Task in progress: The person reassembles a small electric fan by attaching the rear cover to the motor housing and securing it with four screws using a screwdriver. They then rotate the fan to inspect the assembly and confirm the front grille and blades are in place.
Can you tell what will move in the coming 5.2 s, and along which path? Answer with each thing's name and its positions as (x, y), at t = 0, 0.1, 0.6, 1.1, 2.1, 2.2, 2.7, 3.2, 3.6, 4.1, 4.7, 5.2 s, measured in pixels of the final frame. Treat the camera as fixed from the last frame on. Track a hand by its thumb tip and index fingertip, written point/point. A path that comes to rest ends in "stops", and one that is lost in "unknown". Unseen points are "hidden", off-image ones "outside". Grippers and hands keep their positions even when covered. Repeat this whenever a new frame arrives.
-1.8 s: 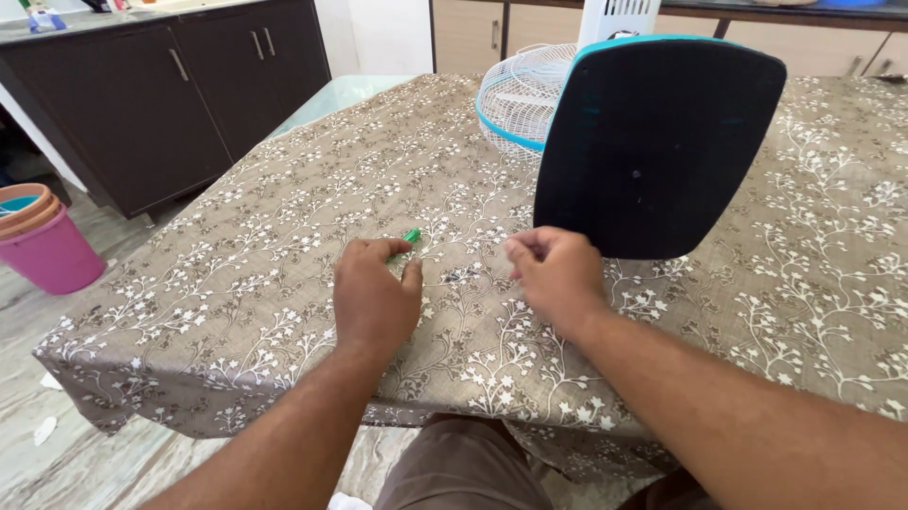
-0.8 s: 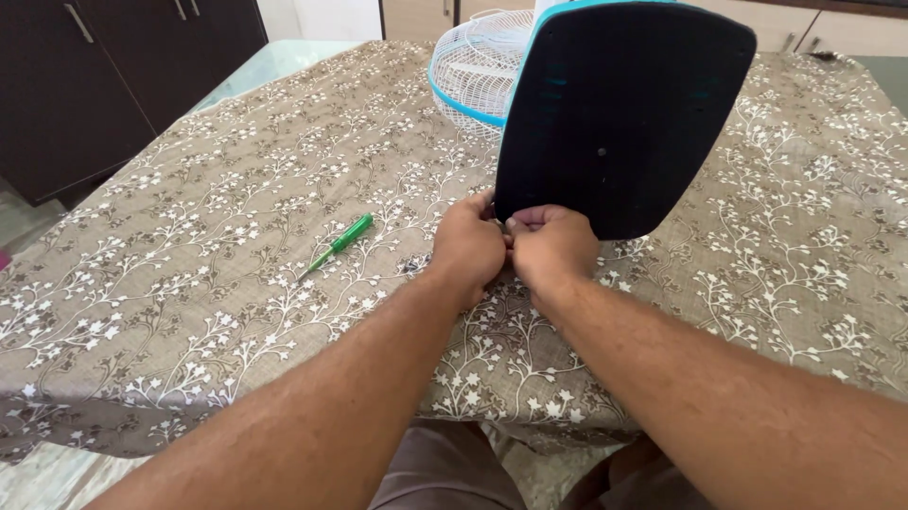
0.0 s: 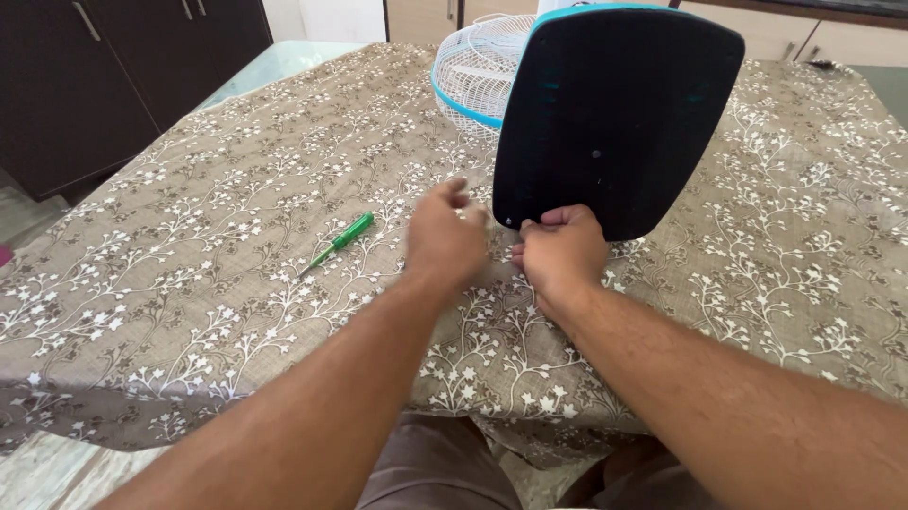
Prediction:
green-handled screwdriver: (339, 244) (339, 244) (460, 259) (544, 288) (535, 269) (533, 270) (530, 264) (530, 254) (532, 254) (532, 252) (529, 245) (527, 239)
left hand: (478, 208)/(462, 184) (428, 205)/(408, 181) (447, 248)/(458, 237) (484, 224)/(457, 174) (509, 222)/(518, 208) stops
right hand: (524, 221)/(539, 218) (526, 216)/(539, 219) (537, 221)/(517, 255) (533, 269)/(515, 278) (526, 254)/(511, 266) (530, 253)/(509, 260) (524, 251)/(518, 252) (523, 249)/(509, 246) (518, 231)/(514, 235) (522, 225)/(521, 237) (524, 236)/(517, 239) (517, 243)/(518, 237)

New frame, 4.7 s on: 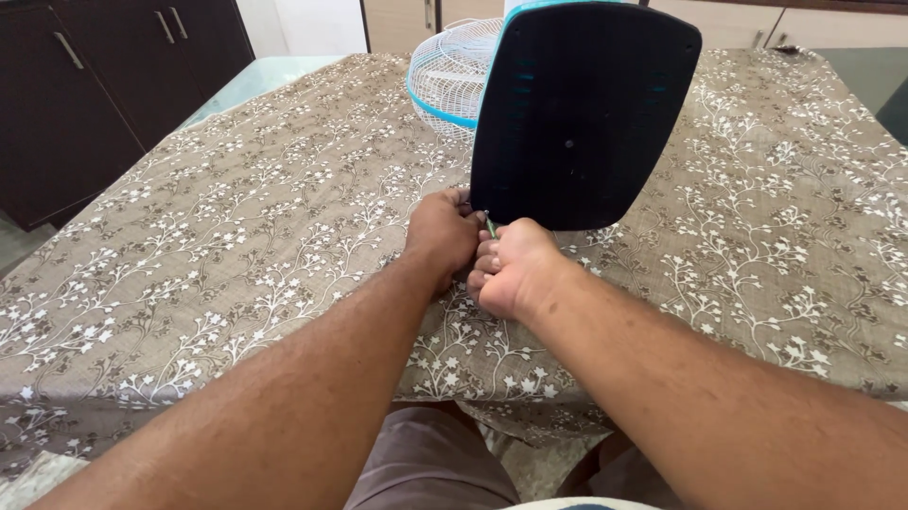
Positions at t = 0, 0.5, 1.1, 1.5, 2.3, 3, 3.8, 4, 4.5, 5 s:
green-handled screwdriver: (494, 235) (493, 231) (494, 229) (498, 229) (497, 227) (500, 224) (501, 230) (512, 238) (539, 252) (542, 249)
left hand: (482, 216)/(484, 202) (483, 215)/(486, 200) (483, 214)/(488, 199) (488, 216)/(489, 201) (482, 216)/(481, 201) (482, 213)/(478, 195) (479, 214)/(478, 197) (476, 216)/(474, 194) (464, 216)/(427, 170) (382, 271)/(374, 251)
right hand: (497, 230)/(489, 233) (491, 238)/(490, 232) (486, 219)/(486, 229) (490, 221)/(491, 230) (500, 215)/(499, 237) (501, 228)/(507, 226) (499, 229)/(498, 228) (501, 215)/(501, 232) (524, 269)/(548, 269) (526, 266)/(546, 271)

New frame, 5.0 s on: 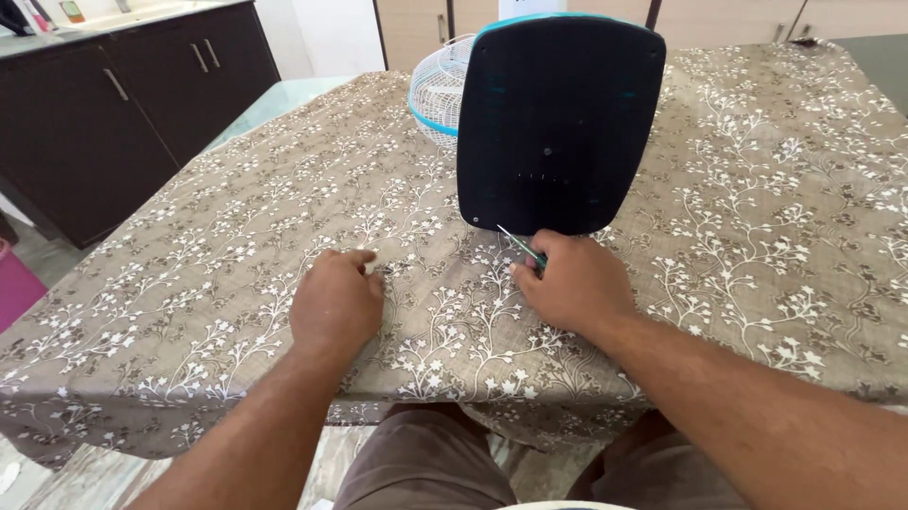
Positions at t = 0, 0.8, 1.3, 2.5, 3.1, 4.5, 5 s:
green-handled screwdriver: (531, 254) (529, 253) (532, 255) (508, 102) (501, 112) (495, 92) (497, 100)
small silver screw: (380, 266) (405, 221) (482, 50) stops
left hand: (377, 277)/(371, 259) (403, 224)/(396, 232) (481, 54)/(472, 68) (482, 52)/(484, 28) (477, 56)/(480, 35) stops
right hand: (515, 270)/(536, 275) (514, 269)/(534, 274) (517, 271)/(535, 272) (504, 76)/(495, 88) (505, 89)/(489, 101) (505, 59)/(486, 75) (488, 75)/(495, 92)

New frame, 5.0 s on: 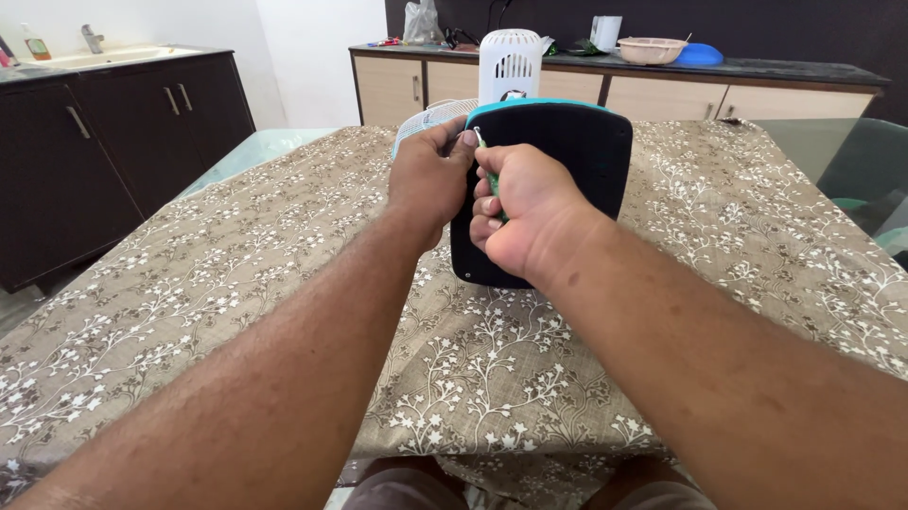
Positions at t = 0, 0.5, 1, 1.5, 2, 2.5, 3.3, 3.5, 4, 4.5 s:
green-handled screwdriver: (491, 174) (490, 161) (498, 176) (499, 166) (508, 171) (497, 157) stops
right hand: (482, 152)/(489, 168) (490, 164)/(485, 171) (485, 145)/(490, 155) (481, 152)/(480, 131) (500, 149)/(495, 155) (503, 165)/(489, 157) (499, 146)/(500, 173) (498, 151)/(497, 155) (488, 159)/(494, 182) (493, 146)/(486, 166)

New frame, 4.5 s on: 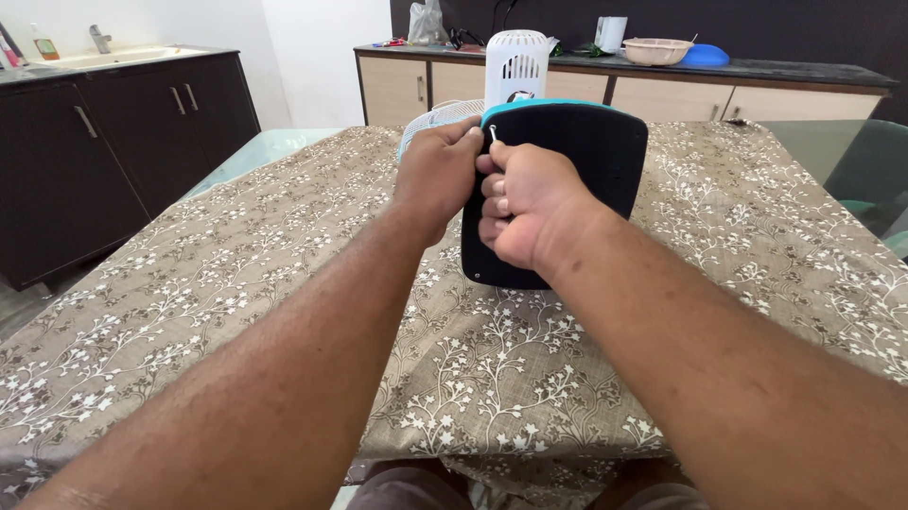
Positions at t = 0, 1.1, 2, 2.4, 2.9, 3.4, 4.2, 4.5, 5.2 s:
green-handled screwdriver: (498, 153) (507, 162) (513, 169) (511, 165) (507, 175) (506, 168) (503, 159) stops
left hand: (477, 129)/(488, 116) (474, 141)/(487, 116) (473, 144)/(483, 117) (470, 142)/(480, 117) (472, 143)/(480, 113) (518, 216)/(482, 106) (519, 193)/(470, 114) (518, 179)/(470, 114) (442, 104)/(491, 118)
right hand: (497, 143)/(490, 162) (495, 135)/(488, 134) (502, 152)/(507, 137) (498, 124)/(492, 137) (496, 148)/(493, 132) (506, 132)/(497, 124) (506, 133)/(494, 150) (516, 150)/(502, 149) (520, 150)/(500, 159)

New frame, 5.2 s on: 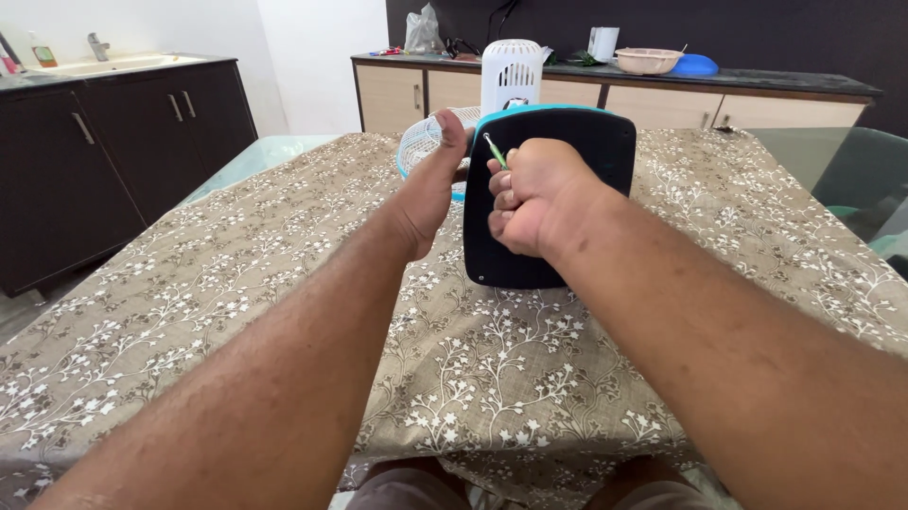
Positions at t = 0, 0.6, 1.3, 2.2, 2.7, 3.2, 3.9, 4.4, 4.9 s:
green-handled screwdriver: (502, 162) (493, 226) (498, 310) (517, 311) (517, 311) (517, 311) (517, 311) (517, 311) (516, 318)
small silver screw: hidden hidden (405, 314) (512, 283) (615, 171) (620, 131) (613, 135) stops
left hand: (440, 115)/(486, 127) (399, 184)/(424, 183) (402, 319)/(400, 315) (511, 282)/(506, 294) (488, 202)/(437, 180) (504, 174)/(464, 133) (481, 177)/(446, 136) (427, 256)/(416, 232) (374, 327)/(365, 311)
right hand: (514, 158)/(496, 166) (496, 209)/(488, 234) (494, 315)/(510, 310) (512, 291)/(515, 288) (611, 183)/(615, 176) (618, 142)/(624, 137) (597, 133)/(590, 120) (590, 218)/(607, 207) (528, 325)/(544, 308)

